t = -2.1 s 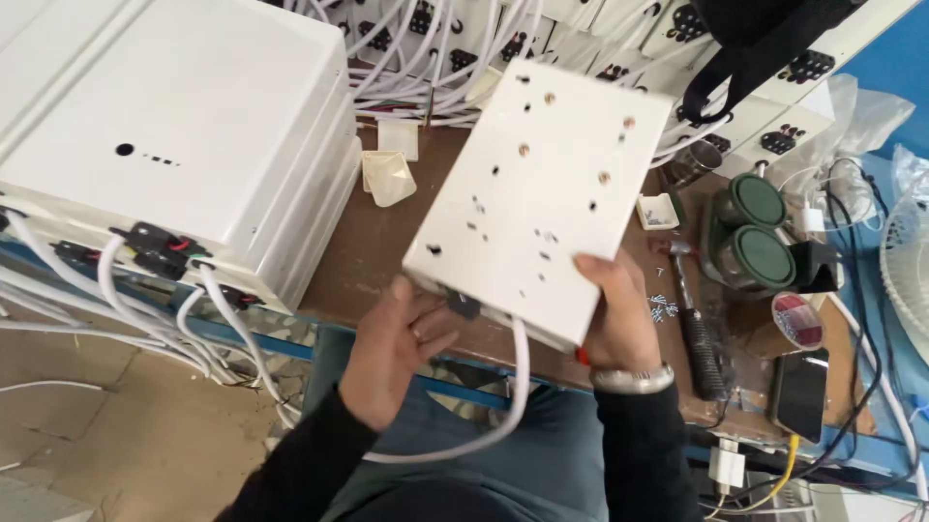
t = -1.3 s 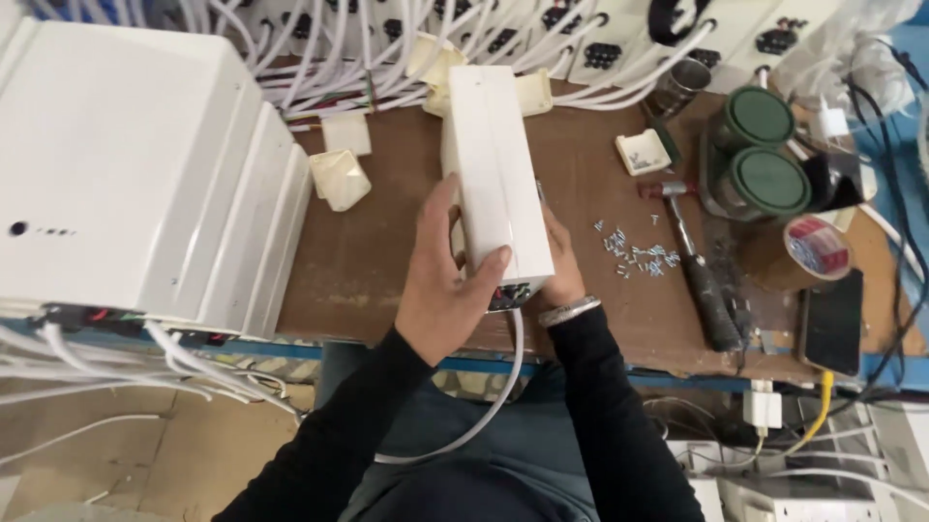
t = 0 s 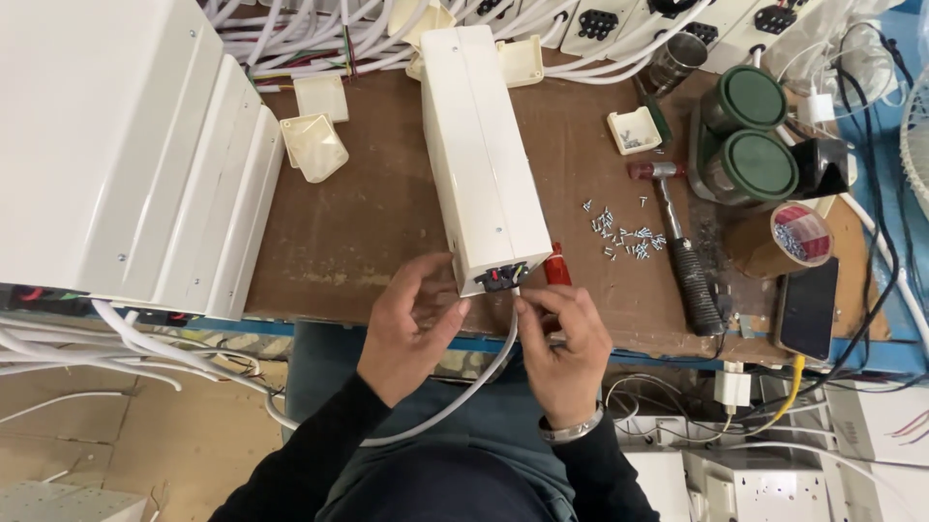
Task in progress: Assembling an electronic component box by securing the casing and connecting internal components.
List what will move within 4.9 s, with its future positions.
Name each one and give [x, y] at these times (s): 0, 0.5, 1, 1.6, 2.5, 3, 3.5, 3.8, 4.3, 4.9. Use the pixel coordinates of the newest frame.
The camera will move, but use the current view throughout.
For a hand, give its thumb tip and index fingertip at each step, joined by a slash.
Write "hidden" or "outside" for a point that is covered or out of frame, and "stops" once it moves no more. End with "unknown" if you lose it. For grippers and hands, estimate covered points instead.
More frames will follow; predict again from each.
cream plastic terminal cover: [318, 149] [318, 149] [318, 149] [318, 149] [318, 149] [326, 105] [430, 296] [458, 314] [483, 352] [479, 367]
red-handled screwdriver: [555, 254] [555, 254] [555, 254] [555, 254] [555, 254] [555, 254] [555, 254] [555, 254] [555, 254] [570, 298]
left hand: [461, 308]/[448, 259] [463, 313]/[452, 271] [460, 310]/[449, 271] [478, 311]/[466, 252] [453, 390]/[434, 378] [342, 136]/[336, 127] [401, 311]/[417, 292] [429, 337]/[446, 308] [478, 334]/[508, 346] [462, 337]/[508, 345]
right hand: [520, 302]/[529, 292] [518, 289]/[528, 283] [520, 317]/[546, 302] [484, 252]/[557, 193] [566, 223]/[568, 196] [549, 296]/[549, 288] [509, 345]/[510, 325] [488, 337]/[500, 298] [544, 326]/[548, 300] [559, 327]/[559, 304]

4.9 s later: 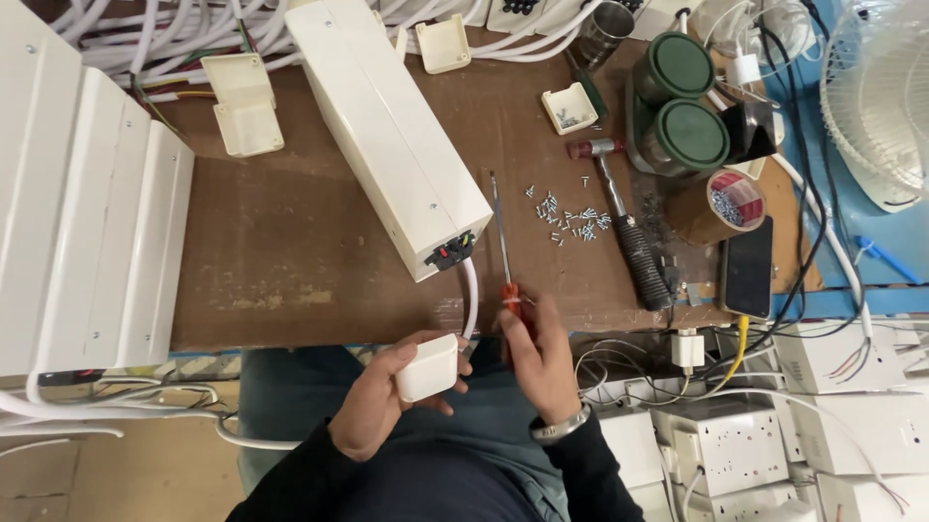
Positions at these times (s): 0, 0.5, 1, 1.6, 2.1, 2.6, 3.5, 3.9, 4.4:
cream plastic terminal cover: [428, 368] [440, 373] [440, 375] [428, 362] [427, 368] [408, 355] [255, 313] [251, 319] [248, 321]
red-handled screwdriver: [509, 287] [610, 271] [603, 273] [585, 286] [576, 291] [580, 371] [520, 381] [516, 382] [509, 382]
left hand: [406, 341]/[457, 339] [429, 349]/[473, 350] [432, 353]/[473, 354] [417, 333]/[449, 325] [426, 331]/[449, 330] [411, 313]/[444, 306] [302, 304]/[305, 289] [305, 316]/[302, 301] [304, 320]/[299, 305]
right hand: [507, 314]/[506, 289] [626, 288]/[607, 267] [623, 291]/[605, 283] [600, 312]/[582, 283] [587, 311]/[574, 286] [615, 400]/[573, 357] [559, 417]/[526, 362] [543, 421]/[517, 369] [534, 423]/[517, 371]

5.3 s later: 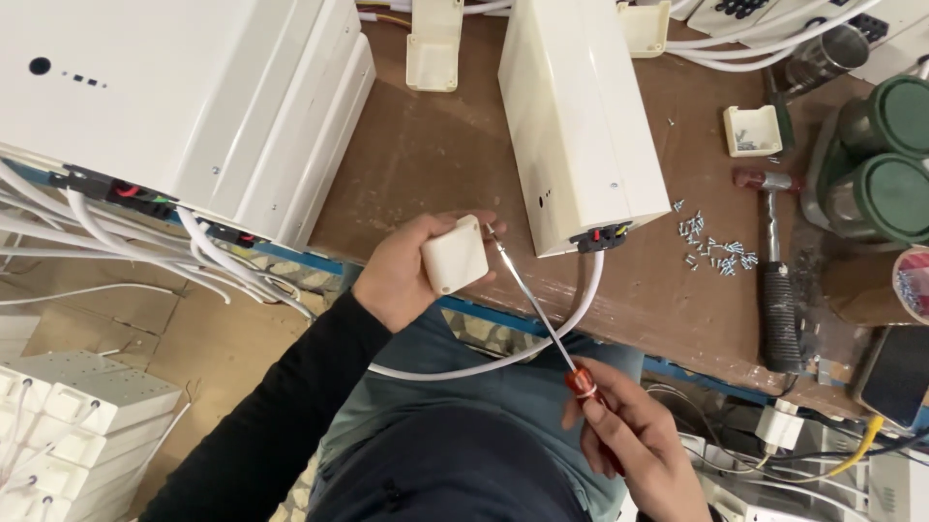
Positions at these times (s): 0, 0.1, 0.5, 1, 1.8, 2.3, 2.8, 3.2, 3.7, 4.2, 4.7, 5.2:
cream plastic terminal cover: [454, 257] [455, 258] [464, 253] [478, 259] [611, 285] [629, 242] [624, 239] [620, 242] [624, 238] [624, 238] [619, 233] [617, 234]
red-handled screwdriver: [575, 373] [573, 376] [568, 377] [569, 379] [680, 439] [685, 400] [695, 399] [677, 406] [668, 401] [660, 404] [671, 394] [669, 395]
left hand: [445, 222]/[485, 217] [455, 220]/[489, 216] [476, 234]/[496, 222] [490, 250]/[469, 214] [600, 301]/[576, 266] [618, 246]/[615, 253] [601, 252]/[600, 256] [588, 258]/[597, 260] [659, 280]/[680, 292] [658, 274]/[675, 286] [654, 266]/[673, 279] [649, 263]/[668, 273]
right hand: [595, 404]/[578, 365] [593, 411]/[576, 371] [587, 414]/[569, 372] [582, 410]/[576, 366] [690, 476]/[685, 443] [698, 434]/[696, 401] [703, 424]/[705, 410] [690, 432]/[673, 418] [700, 427]/[658, 423] [674, 438]/[647, 418] [669, 446]/[658, 414] [654, 444]/[666, 411]

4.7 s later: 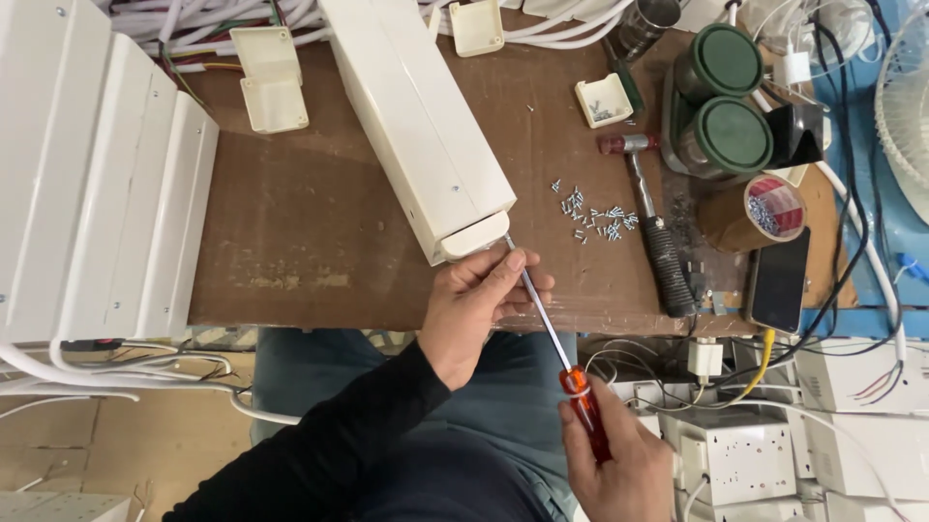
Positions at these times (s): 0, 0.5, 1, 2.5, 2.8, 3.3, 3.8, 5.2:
red-handled screwdriver: [569, 371] [565, 374] [559, 377] [561, 380] [606, 375] [600, 369] [571, 383] [551, 400]
left hand: [512, 259]/[536, 264] [508, 257]/[530, 260] [510, 257]/[530, 256] [511, 263]/[526, 256] [508, 274]/[522, 259] [509, 296]/[524, 297] [518, 272]/[541, 273] [485, 264]/[498, 266]
right hand: [574, 423]/[564, 393] [560, 426]/[567, 389] [598, 405]/[543, 411] [599, 403]/[550, 430] [622, 403]/[582, 409] [615, 396]/[577, 404] [597, 414]/[558, 421] [567, 432]/[549, 438]

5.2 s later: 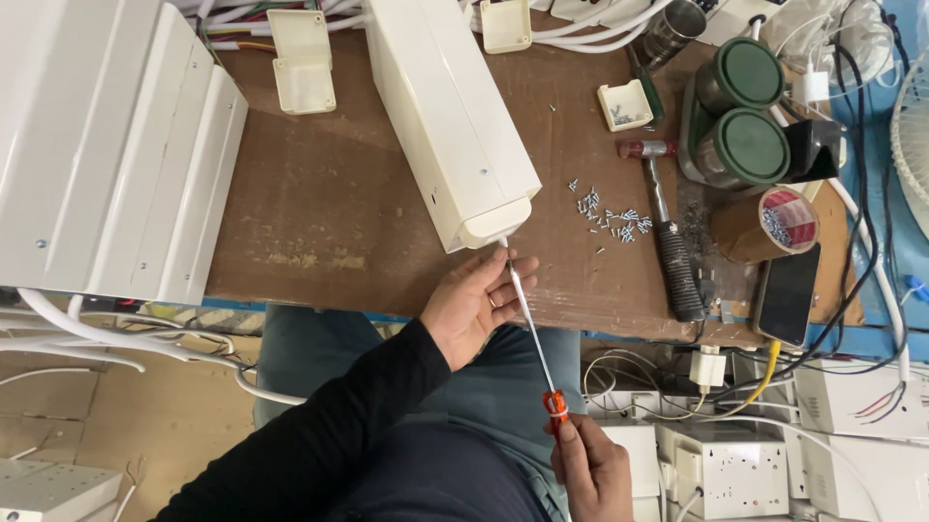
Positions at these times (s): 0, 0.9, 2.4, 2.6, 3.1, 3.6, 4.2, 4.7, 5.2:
red-handled screwdriver: [553, 394] [547, 396] [545, 369] [545, 369] [536, 380] [535, 385] stops
left hand: [498, 254]/[510, 257] [476, 258]/[496, 260] [456, 246]/[481, 241] [457, 246]/[480, 239] [477, 265]/[500, 267] [480, 265]/[500, 266] [478, 263]/[496, 263] stops
right hand: [568, 425]/[549, 431] [549, 419]/[553, 396] [540, 393]/[558, 369] [541, 391]/[557, 367] [548, 403]/[528, 390] [572, 408]/[524, 428] [555, 419]/[526, 429] [554, 413]/[532, 422] [567, 417]/[529, 444]

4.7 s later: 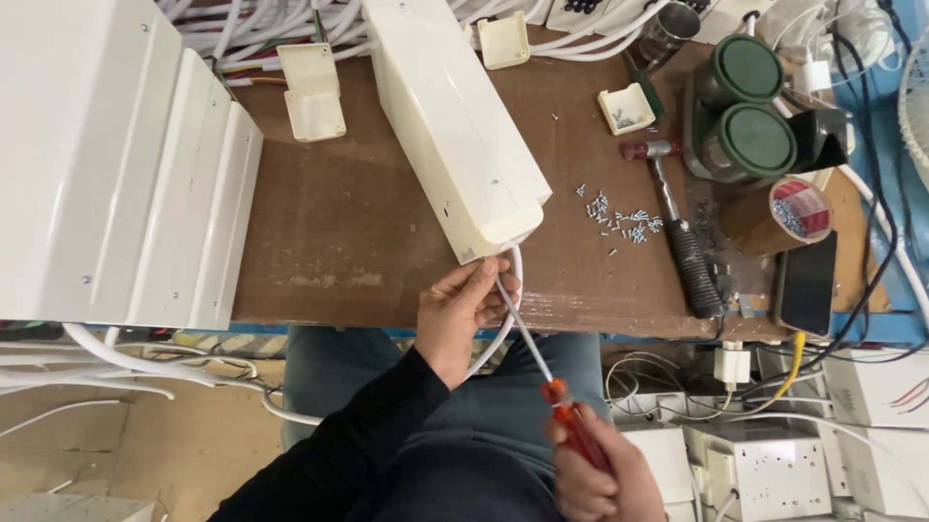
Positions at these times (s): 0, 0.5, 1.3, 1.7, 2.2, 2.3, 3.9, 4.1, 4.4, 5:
red-handled screwdriver: [552, 383] [545, 380] [540, 383] [538, 385] [591, 374] [592, 369] [606, 358] [599, 362] [603, 356] [594, 355]
left hand: [485, 266]/[502, 264] [484, 266]/[501, 265] [483, 267]/[501, 266] [486, 271]/[504, 271] [539, 251]/[561, 250] [539, 246]/[562, 246] [528, 246]/[544, 244] stops
right hand: [572, 411]/[551, 422] [585, 413]/[549, 442] [575, 409]/[535, 432] [565, 410]/[530, 426] [601, 405]/[579, 396] [601, 403]/[584, 389] [630, 416]/[632, 398] [635, 428]/[624, 400] [646, 413]/[616, 424] [635, 410]/[616, 417]

